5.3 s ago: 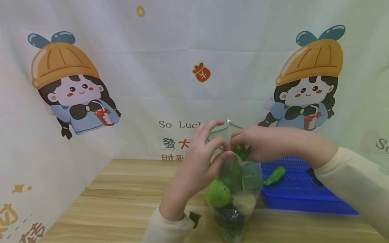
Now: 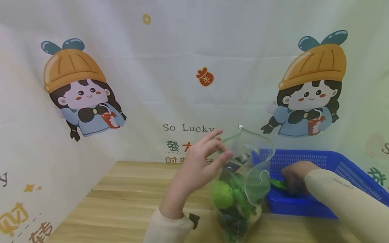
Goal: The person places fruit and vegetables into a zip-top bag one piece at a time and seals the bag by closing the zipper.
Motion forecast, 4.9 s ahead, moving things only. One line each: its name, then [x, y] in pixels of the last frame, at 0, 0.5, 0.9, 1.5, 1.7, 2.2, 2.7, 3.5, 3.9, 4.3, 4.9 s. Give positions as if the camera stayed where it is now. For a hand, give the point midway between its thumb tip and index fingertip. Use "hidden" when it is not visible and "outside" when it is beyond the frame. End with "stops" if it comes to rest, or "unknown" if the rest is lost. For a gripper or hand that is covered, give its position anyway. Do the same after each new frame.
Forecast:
clear zip-top bag of produce: [240, 187] [240, 188] [240, 188] [240, 189] [239, 189] [237, 189] [238, 189] [236, 188] [235, 189] [228, 187] [218, 199]
long green chili pepper: [280, 185] [288, 156] [300, 114] [259, 148] [249, 156] [241, 164] [238, 166] [246, 174] [249, 173] hidden hidden
left hand: [222, 154] [224, 155] [222, 152] [224, 155] [225, 156] [225, 157] [223, 157] [213, 150] [213, 167] [202, 158] [213, 169]

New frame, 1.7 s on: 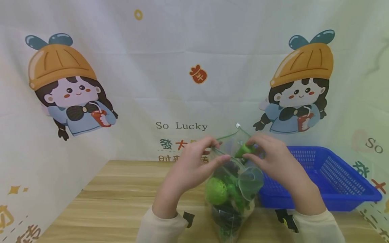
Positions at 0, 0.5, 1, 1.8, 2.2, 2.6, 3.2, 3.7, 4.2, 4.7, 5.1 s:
clear zip-top bag of produce: [232, 185] [230, 185] [231, 185] [230, 185] [228, 185] [222, 183] [212, 196] [219, 205] [220, 199] [221, 188] [216, 185]
long green chili pepper: [243, 151] [235, 160] [232, 162] [240, 168] [243, 168] hidden hidden hidden [248, 194] [252, 189] [238, 191]
left hand: [219, 153] [219, 154] [217, 154] [207, 147] [207, 164] [196, 155] [207, 166] [208, 179] [181, 151] [172, 138] [167, 142]
right hand: [236, 149] [227, 154] [229, 149] [239, 148] [228, 148] [234, 142] [228, 144] [225, 162] [249, 159] [257, 136] [246, 144]

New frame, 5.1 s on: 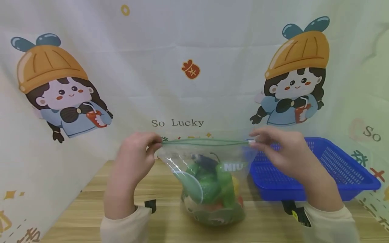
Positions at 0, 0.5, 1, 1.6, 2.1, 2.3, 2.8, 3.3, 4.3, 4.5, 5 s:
clear zip-top bag of produce: [211, 182] [211, 197] [212, 196] [213, 182] [216, 183] [216, 182] [209, 200] [217, 198] [219, 200] [219, 204] [216, 202]
long green chili pepper: [227, 188] [226, 200] [226, 198] [235, 181] [239, 181] [238, 179] hidden hidden hidden hidden hidden
left hand: [161, 140] [228, 158] [217, 156] [161, 142] [171, 154] [174, 152] [202, 154] [199, 149] [213, 178] [214, 187] [213, 188]
right hand: [241, 139] [232, 161] [236, 161] [251, 135] [249, 131] [238, 132] [197, 164] [219, 144] [208, 187] [210, 194] [210, 192]

